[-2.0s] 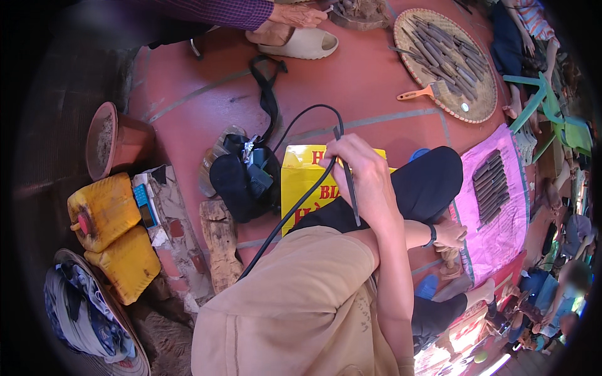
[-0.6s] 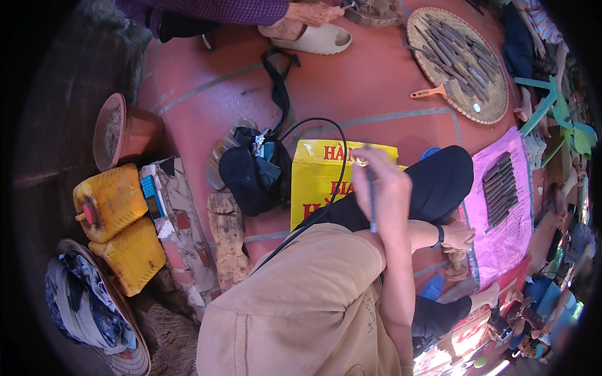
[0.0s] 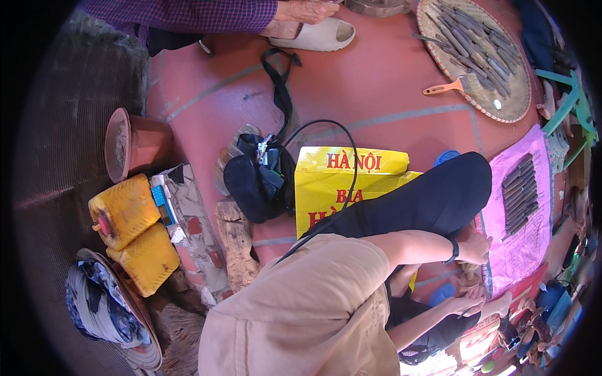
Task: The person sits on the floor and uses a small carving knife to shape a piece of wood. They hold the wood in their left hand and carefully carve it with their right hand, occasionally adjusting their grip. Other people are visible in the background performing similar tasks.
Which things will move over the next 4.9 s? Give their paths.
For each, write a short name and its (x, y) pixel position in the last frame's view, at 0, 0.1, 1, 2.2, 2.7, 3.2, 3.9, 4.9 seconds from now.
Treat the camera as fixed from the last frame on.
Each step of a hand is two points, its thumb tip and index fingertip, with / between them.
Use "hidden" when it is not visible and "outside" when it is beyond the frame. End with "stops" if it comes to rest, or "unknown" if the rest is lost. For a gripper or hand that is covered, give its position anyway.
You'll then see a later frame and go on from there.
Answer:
small dark carving knife: hidden hidden hidden hidden (520, 245) (428, 207) (288, 160) (339, 131)
light wooden figurine: (470, 274) (471, 273) (472, 272) (481, 257) stops
left hand: (483, 258)/(486, 244) (484, 259)/(487, 246) (486, 257)/(488, 245) (529, 224)/(533, 213) (358, 88)/(352, 70) (282, 187)/(255, 162) (283, 189)/(265, 161) (281, 178)/(255, 156)
right hand: (486, 302)/(487, 292) (487, 304)/(488, 294) (497, 304)/(497, 292) (510, 303)/(514, 287) (537, 222)/(531, 199) (468, 122)/(440, 111) (295, 161)/(293, 154) (350, 131)/(345, 112)

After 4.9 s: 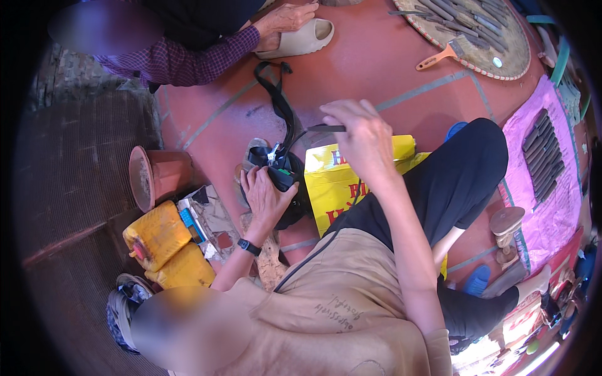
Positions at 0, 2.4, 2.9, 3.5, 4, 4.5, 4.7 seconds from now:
small dark carving knife: (329, 129) (506, 281) (512, 269) (506, 263) (505, 269) (503, 269) (504, 275)
light wooden figurine: (506, 233) (504, 244) (505, 246) (496, 224) (500, 225) (502, 231) (507, 237)
left hand: (294, 184)/(266, 168) (513, 225)/(517, 203) (513, 230)/(520, 206) (510, 211)/(506, 189) (510, 216)/(505, 210) (514, 222)/(514, 196) (526, 216)/(524, 191)
right hand: (340, 127)/(330, 110) (516, 276)/(512, 264) (513, 276)/(514, 268) (509, 250)/(509, 247) (508, 254)/(509, 251) (507, 255)/(509, 250) (510, 259)/(511, 255)

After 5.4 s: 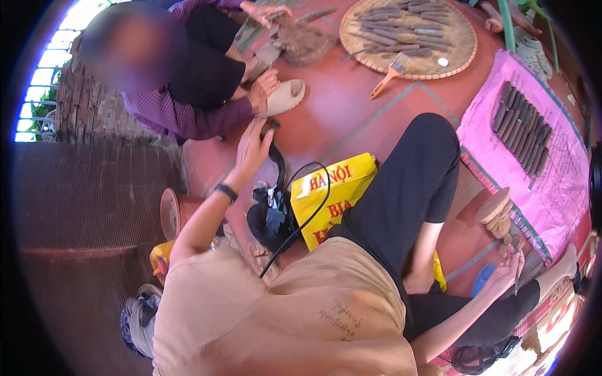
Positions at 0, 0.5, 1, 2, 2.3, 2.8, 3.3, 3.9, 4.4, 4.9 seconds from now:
left hand: (271, 138)/(263, 124) (283, 224)/(265, 207) unknown

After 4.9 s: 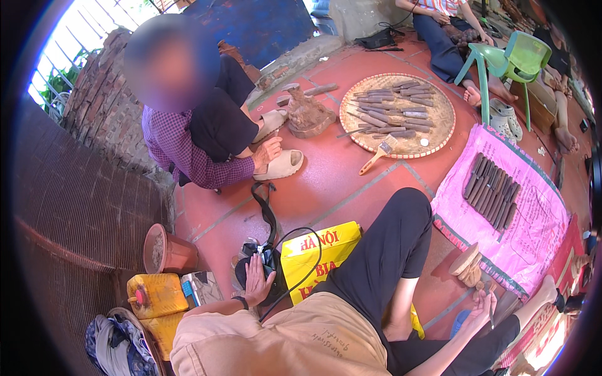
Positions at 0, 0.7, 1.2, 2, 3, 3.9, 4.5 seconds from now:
small dark carving knife: (490, 311) (490, 311) (490, 312) (490, 312) (488, 309) (489, 319) (489, 326)
light wooden figurine: (470, 271) (470, 271) (470, 271) (470, 271) (472, 278) (481, 285) (478, 290)
right hand: (489, 296)/(490, 291) (487, 295)/(489, 291) (487, 296)/(489, 292) (489, 295)/(489, 291) (488, 293)/(489, 290) (503, 311)/(507, 299) (497, 310)/(499, 302)

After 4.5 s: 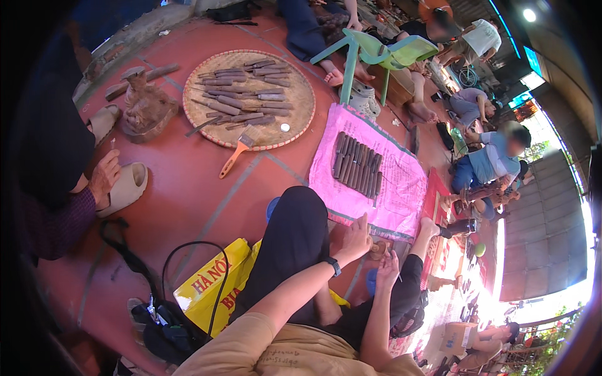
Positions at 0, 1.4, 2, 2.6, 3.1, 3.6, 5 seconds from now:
small dark carving knife: (396, 270) (387, 260) (392, 268) (391, 262) (373, 256) (375, 256) (365, 253)
light wooden figurine: (378, 250) (373, 241) (373, 241) (372, 240) (372, 238) (369, 236) (362, 236)
right hand: (396, 256)/(393, 249) (387, 251)/(386, 250) (393, 254)/(391, 252) (386, 253)/(386, 252) (368, 248)/(370, 248) (368, 247)/(370, 246) (363, 245)/(366, 246)

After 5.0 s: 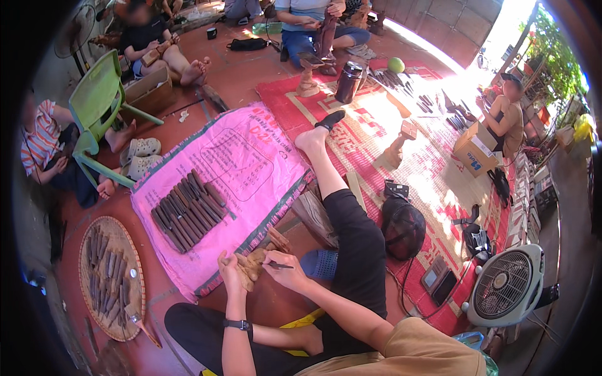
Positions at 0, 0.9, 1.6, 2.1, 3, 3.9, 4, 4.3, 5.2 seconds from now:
small dark carving knife: (277, 265) (276, 262) (276, 260) (274, 261) (286, 257) (284, 258) (282, 259) (284, 258) (295, 252)
right hand: (266, 264)/(269, 260) (265, 262)/(269, 262) (264, 264)/(271, 261) (264, 263)/(269, 261) (270, 259)/(273, 258) (271, 259)/(273, 255) (271, 259)/(272, 255) (270, 260)/(272, 257) (281, 242)/(278, 237)

